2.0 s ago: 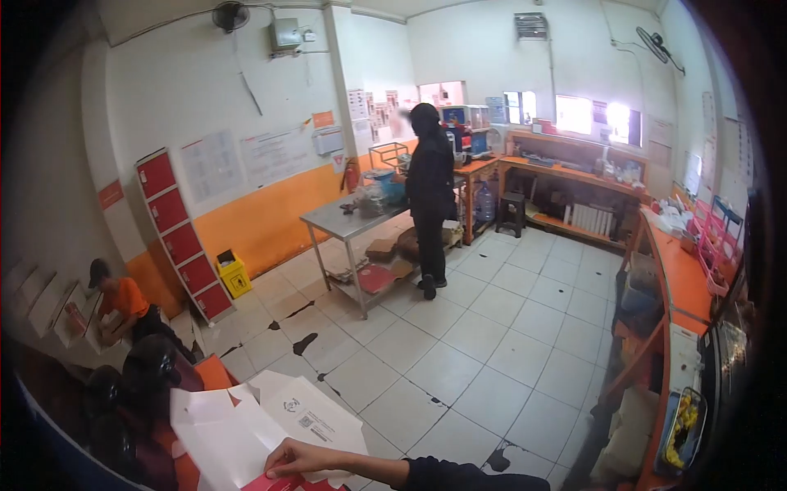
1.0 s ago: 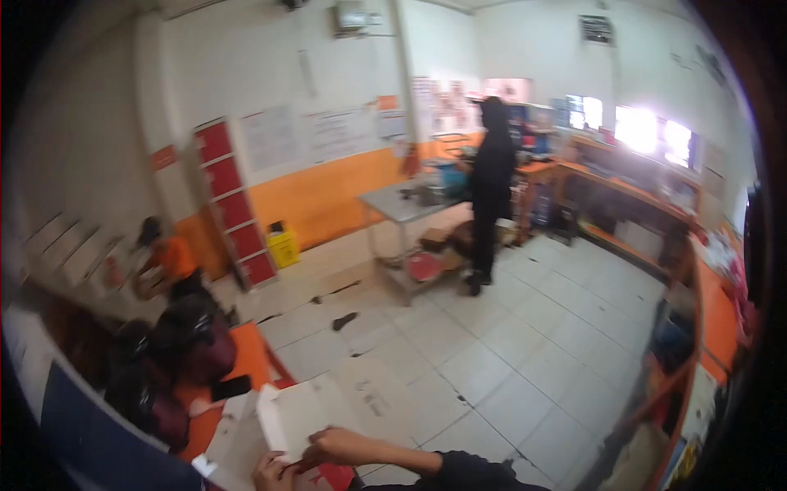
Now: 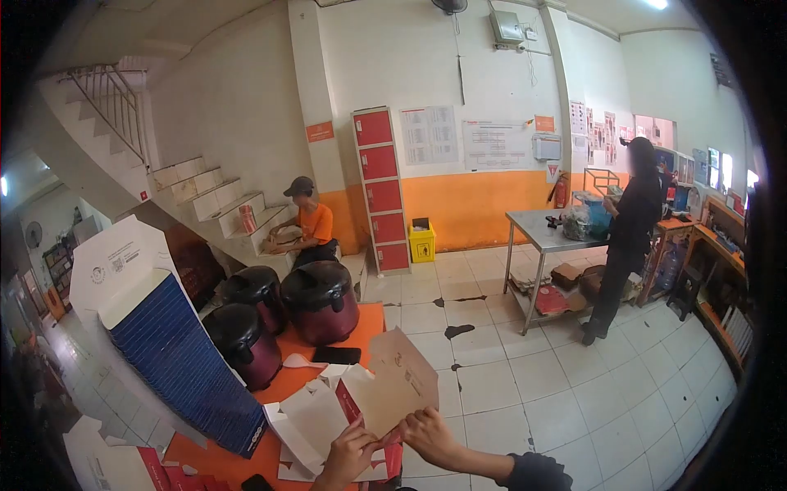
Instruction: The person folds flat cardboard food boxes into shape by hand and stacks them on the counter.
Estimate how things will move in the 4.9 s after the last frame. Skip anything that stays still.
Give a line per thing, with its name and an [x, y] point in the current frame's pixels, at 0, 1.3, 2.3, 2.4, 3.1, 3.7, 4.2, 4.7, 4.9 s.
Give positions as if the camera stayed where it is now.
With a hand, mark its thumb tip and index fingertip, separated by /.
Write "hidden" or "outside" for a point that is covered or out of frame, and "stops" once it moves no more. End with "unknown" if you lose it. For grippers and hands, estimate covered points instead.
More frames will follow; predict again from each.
red and white cardboard food box: [387, 395] [319, 408] [412, 479] [407, 490] [327, 478] outside outside [299, 489] [307, 467]
left hand: [374, 441]/[377, 440] [314, 430]/[319, 426] [448, 449]/[433, 444] [445, 458]/[431, 453] outside outside outside outside [284, 474]/[284, 468]
right hand: [414, 431]/[408, 418] [364, 383]/[364, 369] [458, 440]/[446, 425] [460, 445]/[446, 432] outside outside outside/[278, 470] [327, 487]/[319, 484] [342, 465]/[337, 462]

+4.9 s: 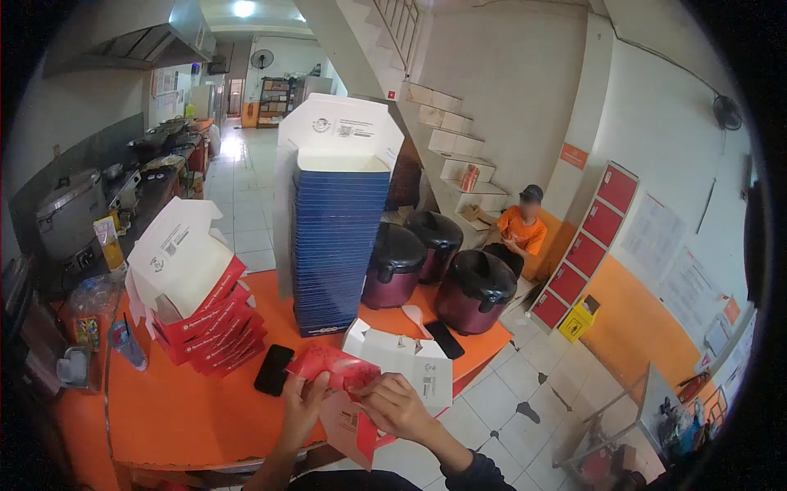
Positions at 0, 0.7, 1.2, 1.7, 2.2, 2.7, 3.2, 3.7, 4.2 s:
red and white cardboard food box: [338, 383] [376, 366] [299, 382] [268, 386] [124, 227] [185, 265] stops
red and white cardboard food box: [403, 363] [403, 363] [403, 363] [403, 363] [403, 363] [403, 363] [392, 373] [378, 383] [395, 382]
left hand: [323, 372]/[327, 368] [360, 380]/[363, 376] [255, 376]/[275, 364] [232, 370]/[252, 366] [145, 317]/[161, 285] [170, 310]/[174, 297] [179, 298]/[177, 275] [363, 415]/[367, 394] [379, 417]/[383, 395]
right hand: [364, 408]/[365, 403] [380, 398]/[395, 358] [318, 419]/[332, 380] [264, 418]/[283, 380] [311, 443]/[331, 418] [359, 430]/[365, 413] [375, 419]/[373, 405] [389, 380]/[389, 383] [418, 397]/[410, 394]

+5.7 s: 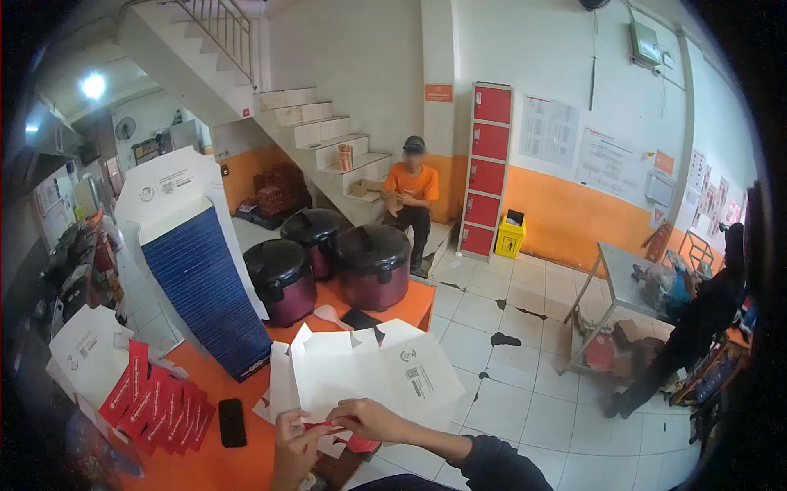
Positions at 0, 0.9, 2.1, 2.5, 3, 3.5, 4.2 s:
red and white cardboard food box: [363, 381] [304, 374] [245, 438] [223, 414] [259, 438] [249, 427] [256, 427]
left hand: [329, 437]/[325, 424] [293, 427]/[288, 426] [265, 471]/[243, 445] [292, 449]/[271, 430] [283, 445]/[286, 442] [266, 441]/[264, 430] [225, 439]/[234, 437]
right hand: [337, 423]/[330, 418] [328, 409]/[329, 406] [295, 421]/[285, 394] [291, 438]/[284, 423] [289, 449]/[274, 427] [284, 446]/[265, 430] [292, 415]/[290, 403]

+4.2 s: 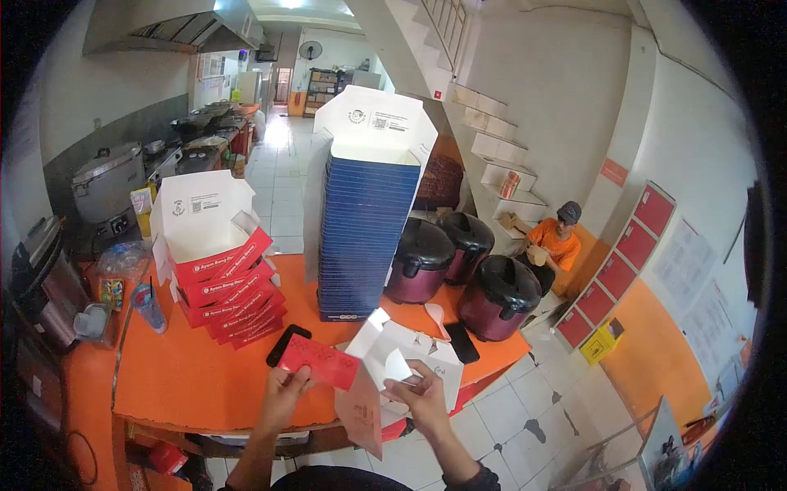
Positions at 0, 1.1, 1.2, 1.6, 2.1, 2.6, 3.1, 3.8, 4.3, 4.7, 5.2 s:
red and white cardboard food box: [334, 374] [306, 371] [299, 357] [249, 157] [216, 214] stops
red and white cardboard food box: [412, 356] [412, 356] [412, 356] [412, 356] [412, 356] [397, 369] [388, 388] [352, 388] [359, 389] [382, 383] [393, 376]
left hand: [304, 370]/[313, 372] [297, 385]/[299, 372] [255, 362]/[278, 350] [216, 255]/[236, 231] [231, 249]/[218, 232] [226, 257]/[211, 222] [359, 407]/[368, 386] [296, 423]/[307, 415] [167, 330]/[155, 315] [158, 313]/[147, 285] [147, 324]/[127, 278]
right hand: [387, 387]/[392, 375] [321, 404]/[334, 365] [312, 406]/[320, 375] [292, 397]/[305, 376] [342, 403]/[355, 380] [372, 404]/[373, 394] [395, 385]/[398, 385] [349, 416]/[346, 413] [370, 394]/[373, 389] [395, 396]/[397, 393] [412, 388]/[412, 387]

